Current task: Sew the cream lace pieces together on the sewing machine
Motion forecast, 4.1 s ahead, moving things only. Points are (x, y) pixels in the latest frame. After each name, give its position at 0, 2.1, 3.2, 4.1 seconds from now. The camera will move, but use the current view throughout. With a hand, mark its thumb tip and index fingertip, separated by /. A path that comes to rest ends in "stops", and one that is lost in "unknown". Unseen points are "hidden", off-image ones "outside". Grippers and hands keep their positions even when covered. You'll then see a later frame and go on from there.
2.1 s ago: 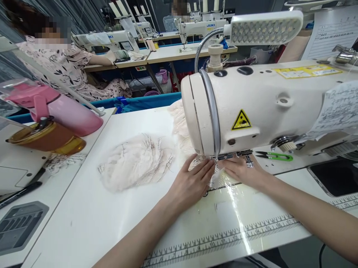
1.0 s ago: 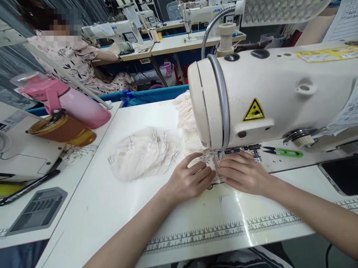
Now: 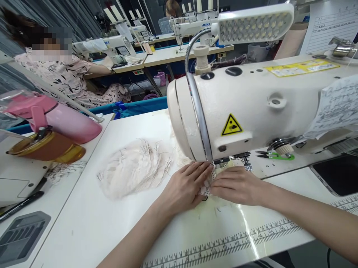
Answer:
cream lace piece: (208, 184) (206, 168) (210, 171) (190, 158)
left hand: (202, 188)/(213, 167) (211, 185)/(217, 178) (206, 177)/(212, 166) (210, 176)/(213, 164)

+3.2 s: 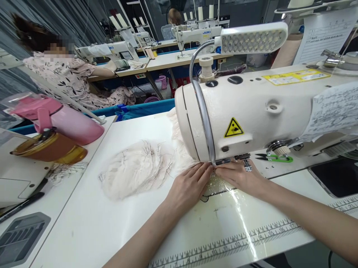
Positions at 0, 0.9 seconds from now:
cream lace piece: (211, 173) (191, 160)
right hand: (224, 169)/(218, 172) (223, 168)/(214, 164)

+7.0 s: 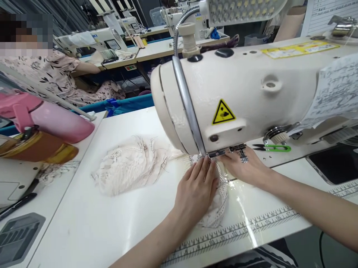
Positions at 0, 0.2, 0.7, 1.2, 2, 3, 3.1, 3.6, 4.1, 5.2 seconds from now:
cream lace piece: (217, 196) (217, 195) (218, 195) (218, 192) (208, 172) (206, 173) (206, 173) (204, 169) (210, 171) (212, 171)
left hand: (216, 178)/(216, 161) (217, 178)/(215, 161) (217, 177)/(216, 161) (217, 176)/(216, 161) (204, 187)/(197, 204) (219, 203)/(214, 195) (220, 202)/(216, 190) (208, 183)/(212, 186) (208, 185)/(215, 180) (208, 183)/(217, 172)

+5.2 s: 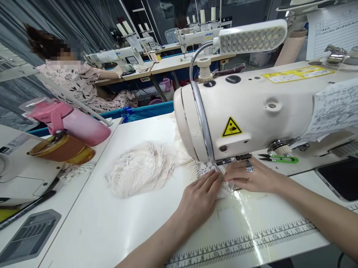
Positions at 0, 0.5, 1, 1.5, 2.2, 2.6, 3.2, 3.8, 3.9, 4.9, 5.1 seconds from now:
cream lace piece: (218, 179) (212, 177) (211, 178) (211, 176) (211, 171) (207, 168) (204, 166) (201, 165) (201, 165) (212, 172) (213, 173)
left hand: (214, 190)/(223, 180) (208, 190)/(217, 180) (205, 185)/(214, 177) (209, 184)/(216, 170) (213, 182)/(219, 169) (213, 184)/(218, 177) (206, 184)/(213, 178) (206, 184)/(215, 169) (208, 184)/(216, 169) (214, 185)/(220, 169) (213, 187)/(220, 172)
right hand: (231, 177)/(224, 180) (224, 188)/(217, 186) (220, 182)/(216, 185) (225, 175)/(219, 178) (228, 169)/(221, 171) (229, 168)/(221, 171) (221, 178)/(216, 181) (222, 177)/(218, 182) (222, 176)/(218, 181) (229, 166)/(222, 169) unknown

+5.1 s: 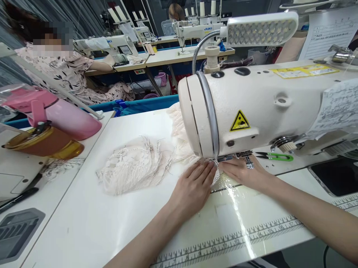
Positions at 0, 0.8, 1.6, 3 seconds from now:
cream lace piece: (211, 170) (209, 171) (201, 162) (188, 157)
left hand: (211, 183)/(218, 169) (205, 178)/(212, 165) (209, 177)/(214, 165) (211, 176)/(212, 164)

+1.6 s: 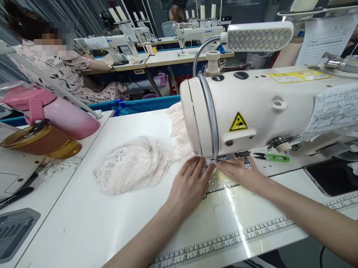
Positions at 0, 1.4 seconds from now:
cream lace piece: (200, 162) (187, 158)
right hand: (228, 164)/(218, 166) (218, 172)/(213, 161)

